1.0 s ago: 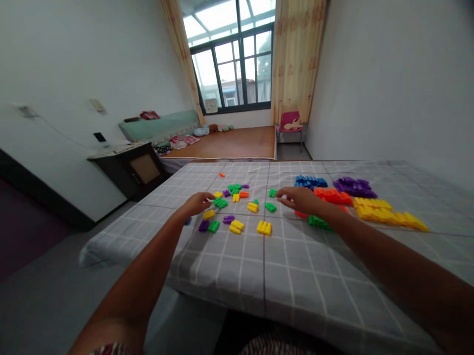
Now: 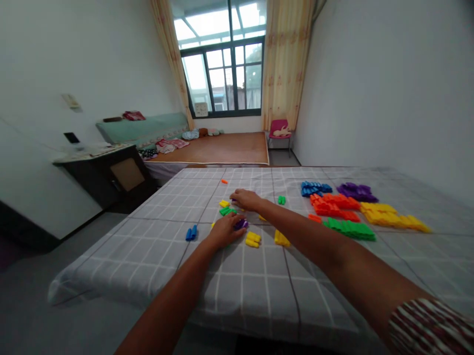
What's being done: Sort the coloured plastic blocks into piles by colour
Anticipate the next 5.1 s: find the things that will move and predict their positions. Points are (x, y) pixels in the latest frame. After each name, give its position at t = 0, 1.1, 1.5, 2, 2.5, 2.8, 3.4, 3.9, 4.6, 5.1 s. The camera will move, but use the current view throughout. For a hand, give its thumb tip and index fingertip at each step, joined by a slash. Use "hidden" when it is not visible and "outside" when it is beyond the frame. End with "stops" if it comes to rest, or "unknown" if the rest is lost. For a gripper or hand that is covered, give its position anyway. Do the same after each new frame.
purple block: (241, 225) (310, 189) (335, 182) (347, 185) hidden hidden hidden hidden hidden hidden
purple block: (234, 199) (375, 190) hidden hidden hidden hidden hidden hidden hidden hidden
blue block: (192, 234) (192, 234) (192, 234) (192, 234) (192, 234) (192, 234) (192, 234) (192, 234) (199, 236) (225, 219)
purple block: (216, 237) (216, 237) (216, 237) (216, 237) (216, 237) (216, 237) (216, 237) (216, 237) (216, 239) (231, 214)
yellow block: (213, 225) (213, 225) (213, 225) (213, 225) (213, 225) (213, 225) (213, 225) (213, 225) (213, 225) (223, 216)
wide green block: (227, 211) (227, 211) (227, 211) (227, 211) (227, 211) (227, 211) (227, 211) (227, 211) (227, 211) (239, 210)
left hand: (245, 230)/(246, 219) (320, 196)/(312, 188) (340, 189)/(336, 182) (352, 192)/(346, 183) (285, 189)/(279, 187) (225, 205)/(219, 204) (212, 221)/(210, 217) (211, 223)/(210, 219) (213, 243)/(212, 223) (234, 205)/(235, 198)
right hand: (234, 204)/(231, 200) (372, 194)/(367, 189) (382, 186)/(374, 181) (406, 185)/(395, 180) (409, 183)/(398, 178) (367, 179)/(358, 175) (353, 191)/(348, 191) (353, 185)/(345, 183) (295, 196)/(290, 195) (253, 196)/(248, 193)

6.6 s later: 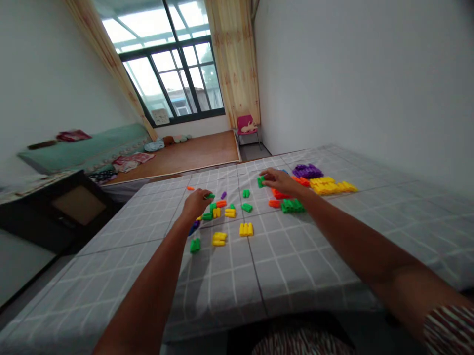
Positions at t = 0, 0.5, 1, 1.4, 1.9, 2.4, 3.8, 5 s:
wide green block: (207, 216) (207, 216) (207, 216) (207, 216) (207, 216) (207, 216) (209, 216) (292, 222)
green block: (261, 181) (319, 188) (313, 193) (311, 197) (311, 199) (312, 199) hidden hidden
green block: (210, 196) (287, 195) (289, 197) (290, 201) (293, 205) (295, 203) hidden hidden
green block: (246, 194) (246, 194) (246, 194) (246, 194) (246, 194) (246, 194) (246, 194) (306, 218)
left hand: (213, 199)/(214, 196) (287, 196)/(287, 192) (292, 198)/(293, 197) (293, 202)/(294, 198) (299, 215)/(299, 200) (299, 211)/(298, 199) (205, 222)/(213, 211) (294, 230)/(294, 222)
right hand: (263, 186)/(260, 179) (318, 189)/(312, 185) (314, 196)/(308, 193) (314, 200)/(306, 195) (312, 198)/(305, 194) (313, 202)/(305, 196) (247, 199)/(242, 194) (313, 224)/(309, 217)

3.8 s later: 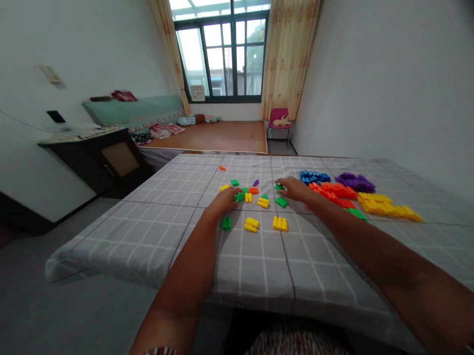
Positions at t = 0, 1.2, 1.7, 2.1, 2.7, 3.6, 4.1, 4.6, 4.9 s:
green block: (227, 223) (227, 223) (227, 223) (227, 223) (227, 223) (228, 220) (326, 221) (332, 225) hidden
wide green block: (238, 197) (331, 229) (335, 226) hidden hidden (333, 225) hidden hidden hidden
green block: (279, 186) (346, 230) (344, 227) hidden hidden (345, 227) hidden hidden hidden
green block: (281, 202) (281, 202) (281, 202) (281, 202) (318, 213) (366, 235) (363, 230) (364, 231) hidden
yellow block: (264, 202) (264, 202) (264, 202) (264, 202) (261, 194) (251, 207) stops
left hand: (235, 202)/(243, 194) (333, 238)/(334, 229) (336, 231)/(334, 222) (267, 194)/(267, 192) (260, 198)/(263, 194) (228, 226)/(232, 215) (323, 228)/(327, 218) (321, 233)/(324, 223) (249, 194)/(253, 191)
right hand: (280, 192)/(275, 185) (355, 238)/(351, 229) (351, 229)/(349, 223) (294, 209)/(288, 203) (319, 219)/(313, 210) (371, 244)/(366, 236) (363, 236)/(361, 227) (372, 233)/(367, 226) (333, 229)/(326, 224)

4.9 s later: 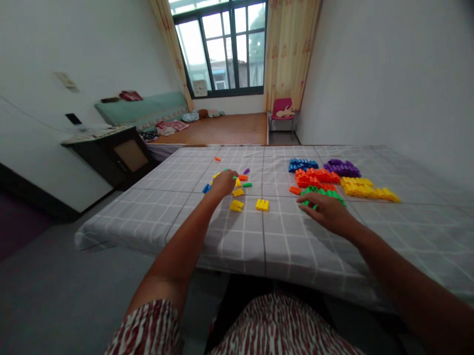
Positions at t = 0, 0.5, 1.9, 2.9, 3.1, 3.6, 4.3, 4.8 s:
green block: (228, 172) (228, 175) (296, 162) (345, 161) (345, 160) (343, 161) (350, 179) (344, 210)
yellow block: (238, 183) (238, 183) (287, 167) (326, 164) (326, 164) (325, 164) (281, 179) (266, 186)
left hand: (236, 181)/(240, 179) (224, 177)/(231, 173) (275, 185)/(281, 184) (297, 168)/(306, 166) (299, 172)/(309, 171) (298, 164)/(308, 166) (280, 182)/(282, 179) (259, 184)/(264, 179)
right hand: (303, 207)/(299, 204) (241, 186)/(237, 183) (295, 165)/(295, 160) (345, 162)/(345, 158) (346, 162)/(345, 157) (343, 163)/(343, 158) (348, 182)/(350, 178) (351, 210)/(354, 215)

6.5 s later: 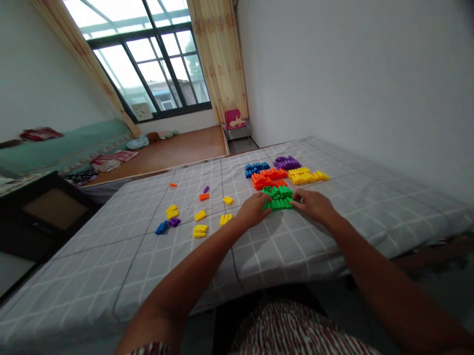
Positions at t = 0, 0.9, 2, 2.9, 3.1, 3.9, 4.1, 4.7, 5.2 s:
small green block: (291, 200) (268, 190) hidden hidden hidden hidden hidden hidden hidden
yellow block: (200, 231) (200, 231) (200, 231) (200, 231) (200, 231) (200, 231) (200, 231) (213, 220) (316, 160)
left hand: (270, 210)/(272, 203) (258, 205)/(260, 203) (208, 195)/(212, 191) (204, 217)/(208, 210) (201, 214)/(207, 210) (195, 209)/(201, 207) (198, 214)/(205, 208) (203, 214)/(207, 212) (204, 213)/(206, 210)
right hand: (292, 203)/(295, 202) (269, 190)/(270, 186) (275, 186)/(268, 186) (226, 203)/(226, 201) (222, 212)/(227, 209) (222, 211)/(226, 210) (210, 221)/(208, 215) (221, 225)/(210, 221) (317, 165)/(312, 160)

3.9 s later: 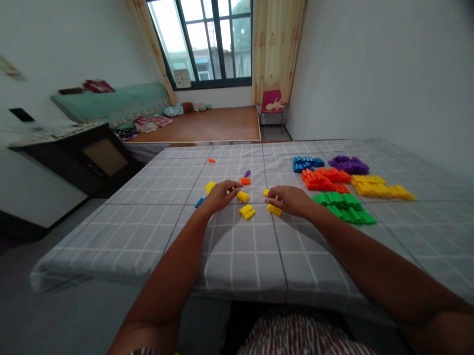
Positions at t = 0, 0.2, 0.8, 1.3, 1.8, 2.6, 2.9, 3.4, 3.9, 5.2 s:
yellow block: (247, 212) (247, 212) (262, 208) (404, 168) (364, 173) (376, 177) (380, 178) (389, 182) (378, 177) hidden
left hand: (239, 190)/(243, 188) (239, 196)/(246, 191) (243, 197)/(246, 195) (245, 196)/(245, 193) (246, 195)/(245, 192) (247, 195)/(246, 192) (246, 195)/(245, 192) (247, 195)/(245, 192) (248, 197)/(248, 190) (243, 197)/(245, 191)
right hand: (268, 200)/(270, 200) (255, 207)/(251, 200) (267, 215)/(256, 207) (401, 175)/(393, 167) (369, 177)/(358, 172) (383, 184)/(371, 177) (394, 183)/(380, 175) (399, 190)/(383, 178) (395, 175)/(379, 165) (279, 213)/(270, 201)

